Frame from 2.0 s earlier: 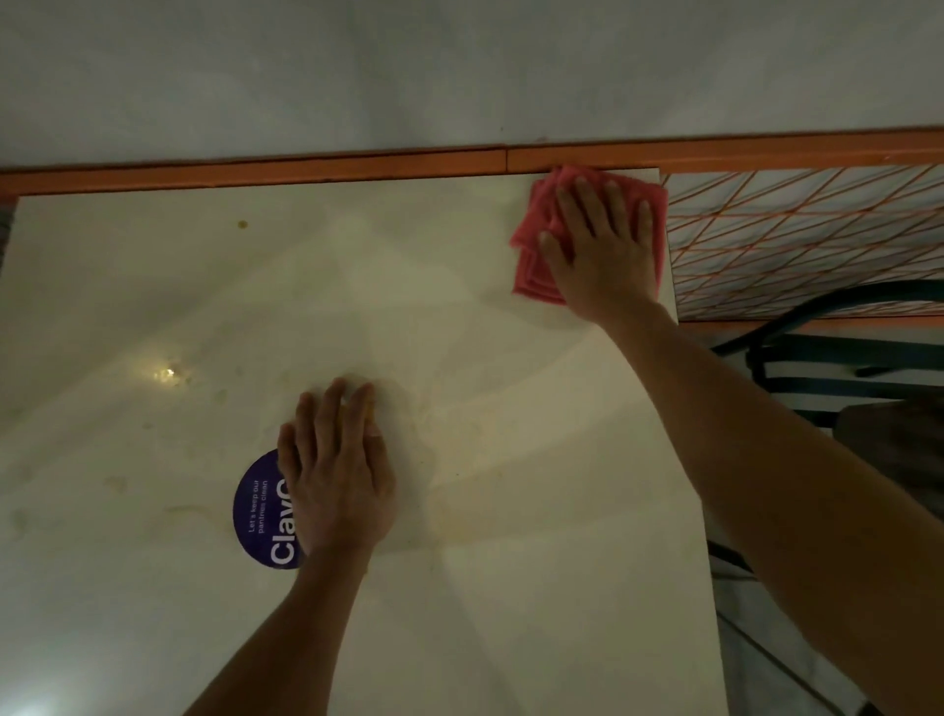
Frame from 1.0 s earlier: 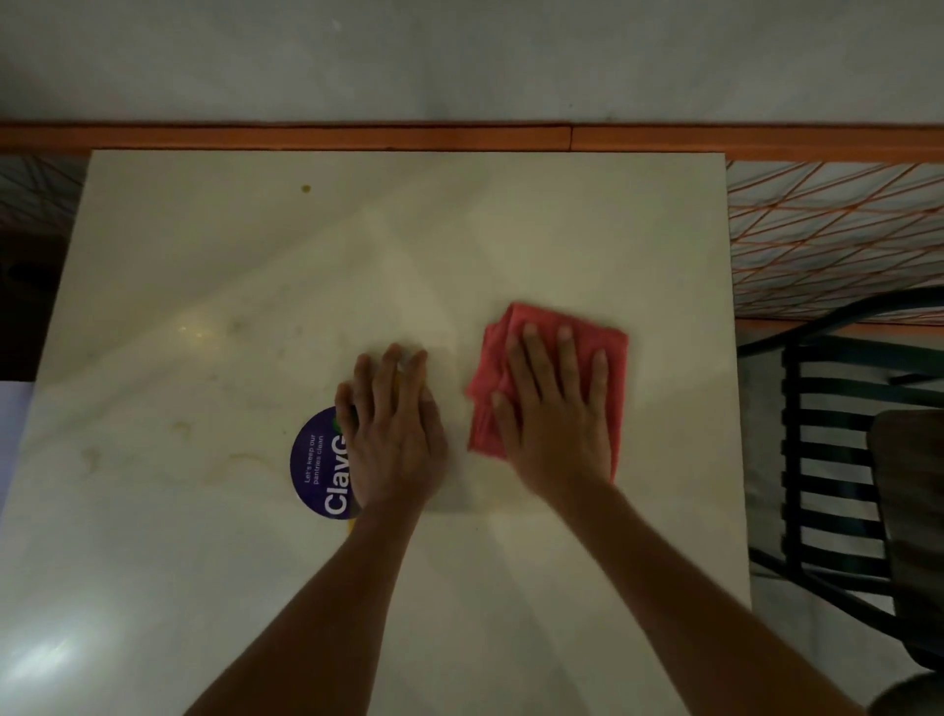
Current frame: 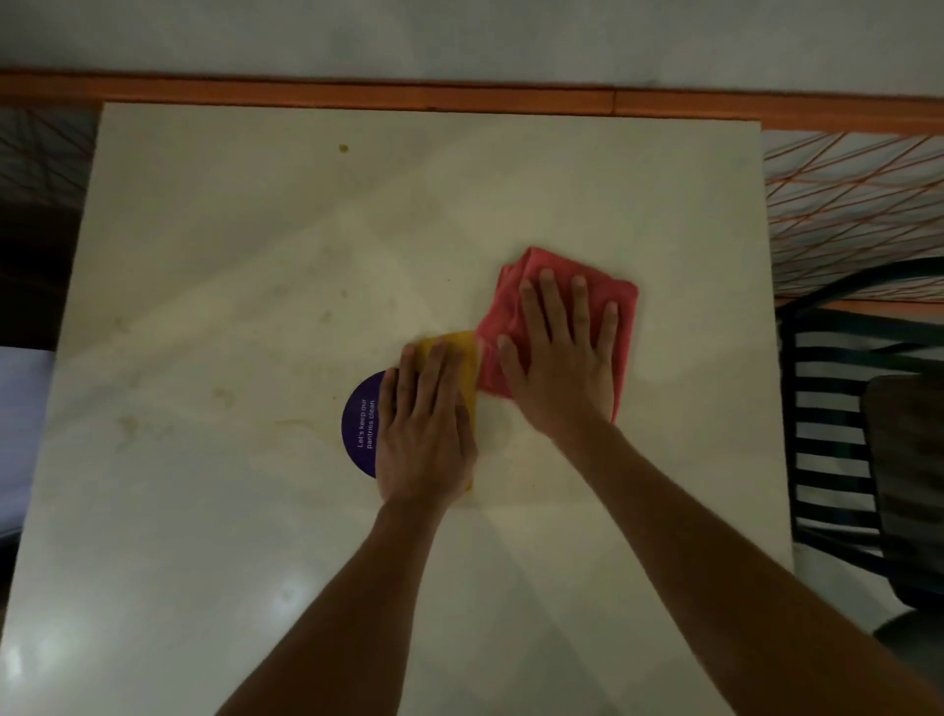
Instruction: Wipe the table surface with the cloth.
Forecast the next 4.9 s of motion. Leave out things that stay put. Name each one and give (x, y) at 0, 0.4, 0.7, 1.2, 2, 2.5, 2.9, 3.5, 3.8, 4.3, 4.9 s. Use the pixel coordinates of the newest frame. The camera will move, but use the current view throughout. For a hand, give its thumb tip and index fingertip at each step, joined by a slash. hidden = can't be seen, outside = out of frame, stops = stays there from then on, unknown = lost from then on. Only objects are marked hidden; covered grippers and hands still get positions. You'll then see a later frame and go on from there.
red cleaning cloth: (559, 329) (553, 460) (569, 300) (559, 433) (561, 341) (561, 340) (534, 227) (323, 274) (419, 246) (370, 262) (414, 241)
left hand: (455, 400)/(443, 349) (460, 400)/(446, 349) (455, 400)/(447, 350) (455, 405)/(445, 355) (460, 403)/(442, 361) (606, 349)/(609, 307) (592, 237)/(573, 185) (359, 263)/(337, 225) (469, 232)/(437, 187) (409, 252)/(395, 211) (447, 238)/(449, 199)
right hand: (508, 337)/(537, 286) (499, 471)/(523, 410) (514, 299)/(550, 253) (509, 438)/(540, 384) (552, 359)/(569, 311) (649, 349)/(659, 320) (601, 320)/(624, 279) (559, 285)/(583, 246) stops

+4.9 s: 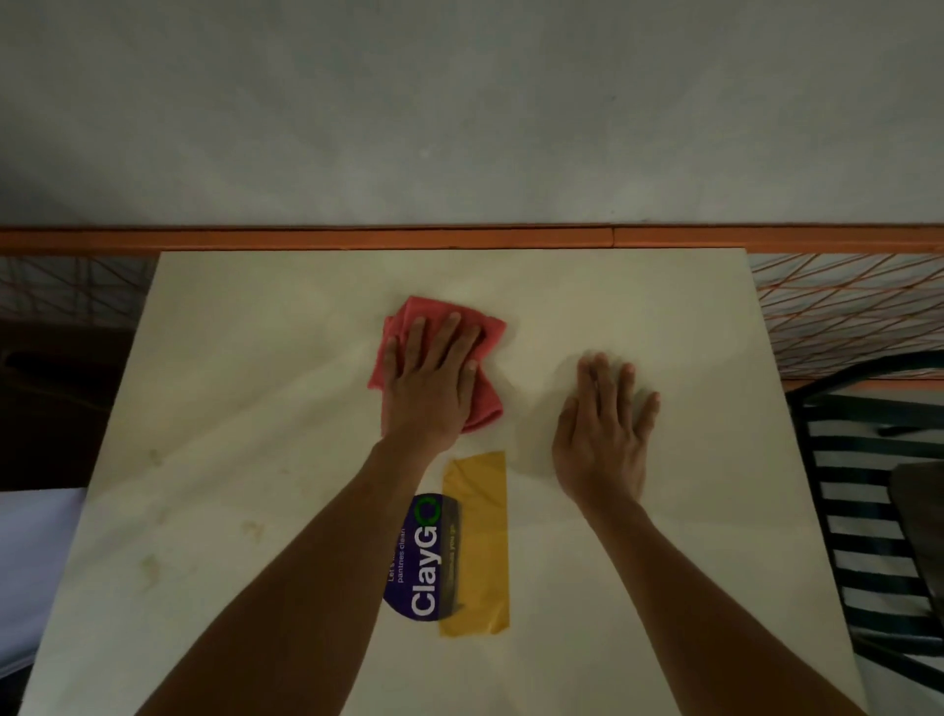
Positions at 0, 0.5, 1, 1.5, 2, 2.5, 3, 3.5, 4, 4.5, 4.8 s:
red cleaning cloth: (438, 365) (446, 389) (337, 469) (357, 428) (335, 439) (295, 553) (287, 584) (236, 542) (200, 590) (192, 397) (221, 365)
left hand: (470, 362)/(469, 325) (466, 414)/(484, 376) (369, 489)/(378, 443) (400, 440)/(388, 392) (380, 440)/(357, 397) (336, 571)/(338, 519) (335, 595)/(328, 536) (285, 512)/(242, 473) (259, 599)/(244, 546) (244, 384)/(213, 341) (268, 354)/(238, 314)
right hand: (575, 405)/(593, 365) (576, 403)/(592, 365) (464, 448)/(488, 404) (465, 448)/(488, 401) (468, 448)/(491, 402) (455, 480)/(474, 431) (441, 525)/(459, 471) (435, 526)/(456, 471) (437, 528)/(459, 471) (413, 480)/(445, 430) (417, 483)/(447, 433)

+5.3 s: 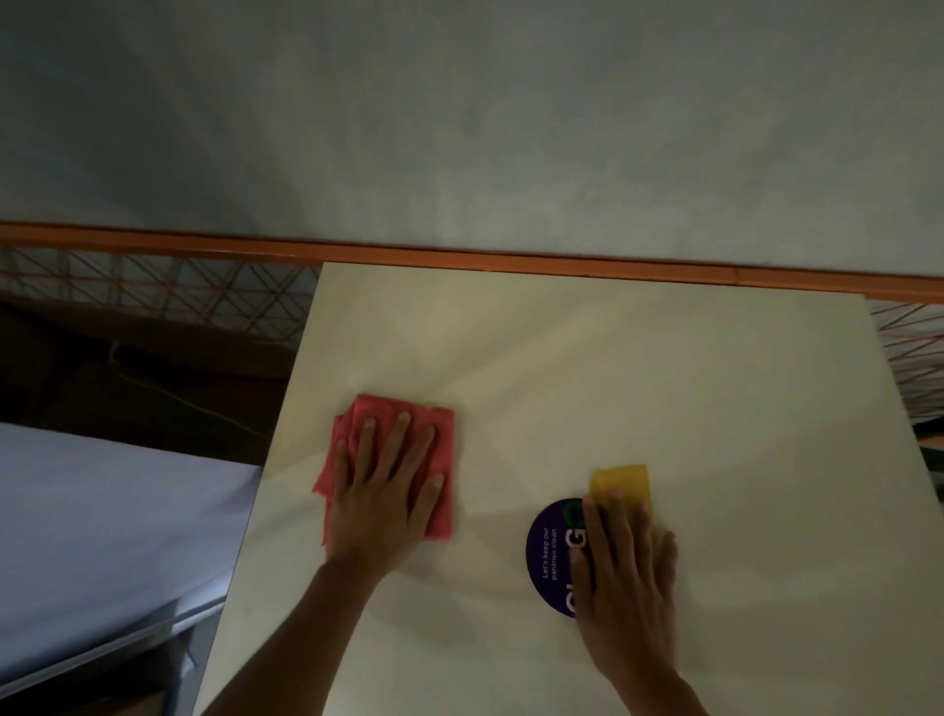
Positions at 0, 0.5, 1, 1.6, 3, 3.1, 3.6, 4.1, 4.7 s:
red cleaning cloth: (388, 466) (372, 388) (515, 347) (518, 400) (367, 474) (350, 451) (381, 316) (419, 428) (602, 390)
left hand: (433, 483)/(420, 432) (408, 374)/(386, 339) (560, 342)/(544, 301) (567, 392)/(543, 352) (408, 481)/(398, 438) (388, 455)/(375, 411) (418, 296)/(391, 267) (456, 441)/(459, 399) (652, 392)/(641, 349)
right hand: (584, 550)/(597, 509) (576, 447)/(602, 409) (581, 449)/(608, 411) (653, 485)/(670, 446) (582, 456)/(590, 419) (544, 437)/(555, 402) (520, 433)/(538, 392) (569, 446)/(577, 411) (670, 501)/(685, 463)

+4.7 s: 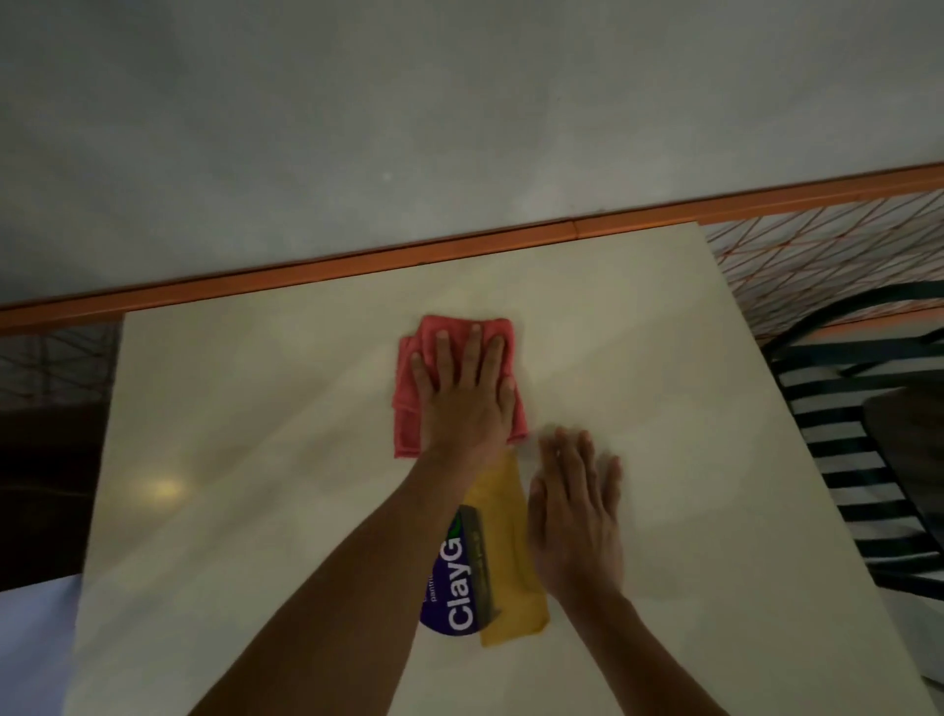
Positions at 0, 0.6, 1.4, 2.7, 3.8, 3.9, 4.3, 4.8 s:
red cleaning cloth: (459, 385) (375, 435) outside outside outside outside outside outside
left hand: (506, 376)/(491, 332) (407, 437)/(399, 387) outside outside outside outside outside outside
right hand: (544, 484)/(555, 439) (565, 509)/(569, 461) outside outside outside outside outside outside

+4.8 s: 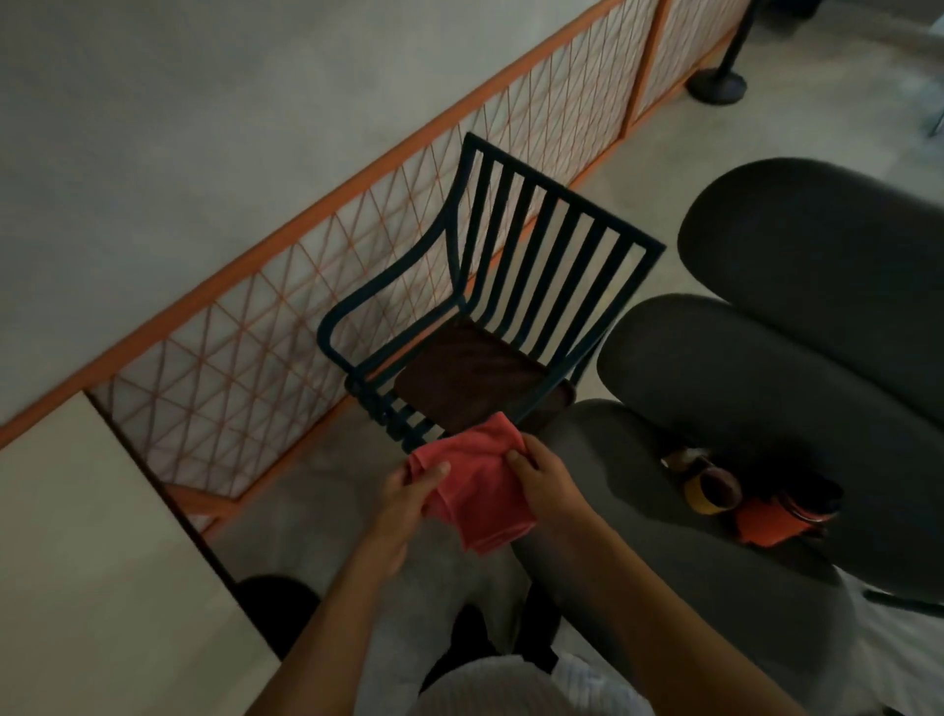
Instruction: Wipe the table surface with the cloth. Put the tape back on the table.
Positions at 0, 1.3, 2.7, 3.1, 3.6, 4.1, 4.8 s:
red cleaning cloth: (476, 481) (460, 381) stops
roll of yellow tape: (712, 490) (712, 490) (712, 490) (706, 487) (702, 493) (685, 510) (519, 561)
small spray bottle: (683, 462) (683, 462) (683, 462) (682, 454) (676, 461) (634, 471) (451, 569)
left hand: (451, 465)/(444, 456) (454, 346)/(450, 345) (623, 411)/(632, 387) (701, 462)/(703, 435) (695, 464)/(689, 454) (650, 464)/(645, 455) (466, 580)/(444, 568)
right hand: (506, 448)/(496, 438) (481, 372)/(483, 355) (667, 462)/(676, 458) (693, 495)/(711, 482) (704, 518)/(709, 491) (696, 528)/(698, 500) (530, 598)/(509, 553)

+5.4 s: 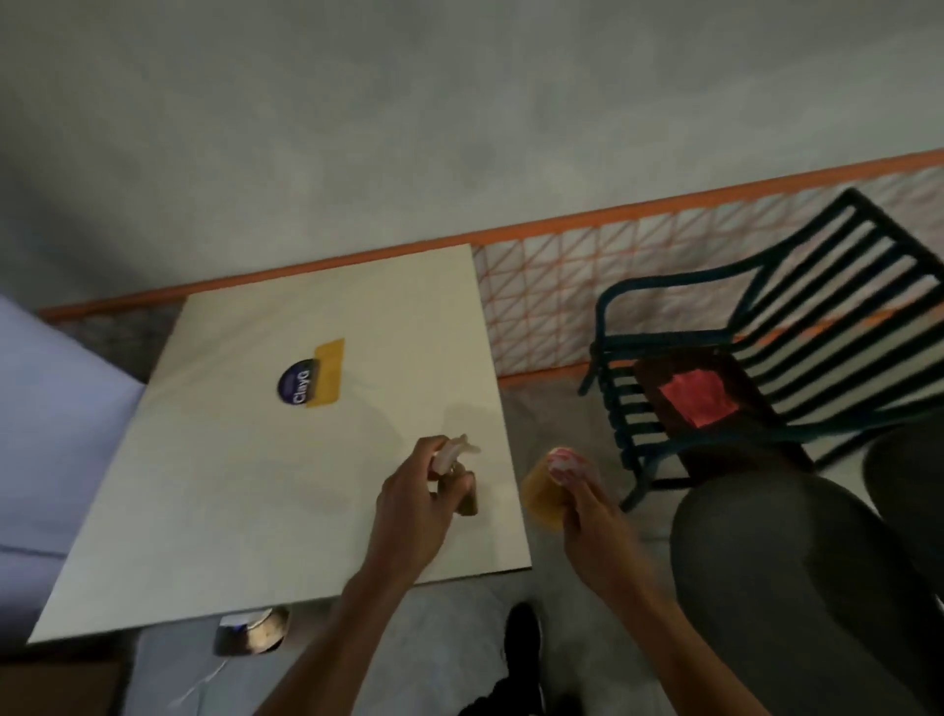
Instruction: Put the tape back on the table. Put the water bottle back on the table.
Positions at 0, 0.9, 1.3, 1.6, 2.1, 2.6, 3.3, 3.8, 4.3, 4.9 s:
roll of yellow tape: (556, 486) (266, 398) (243, 323) (259, 279) (283, 258) (291, 270) (285, 275) (285, 275) (285, 275) hidden
small spray bottle: (457, 475) (146, 438) (148, 348) (177, 295) (228, 264) (245, 275) (234, 279) (234, 279) (234, 279) hidden
left hand: (471, 475)/(454, 443) (139, 420)/(139, 405) (142, 335)/(143, 325) (166, 281)/(171, 273) (222, 257)/(222, 247) (238, 267)/(237, 259) (226, 295)/(218, 271) (257, 339)/(257, 301) (398, 409)/(412, 356) (790, 607)/(828, 529)
right hand: (566, 523)/(553, 470) (282, 417)/(261, 386) (254, 336)/(241, 314) (270, 293)/(261, 276) (291, 270)/(284, 264) (300, 284)/(290, 276) (277, 292)/(288, 264) (307, 353)/(339, 314) (473, 453)/(530, 423) (804, 661)/(912, 664)

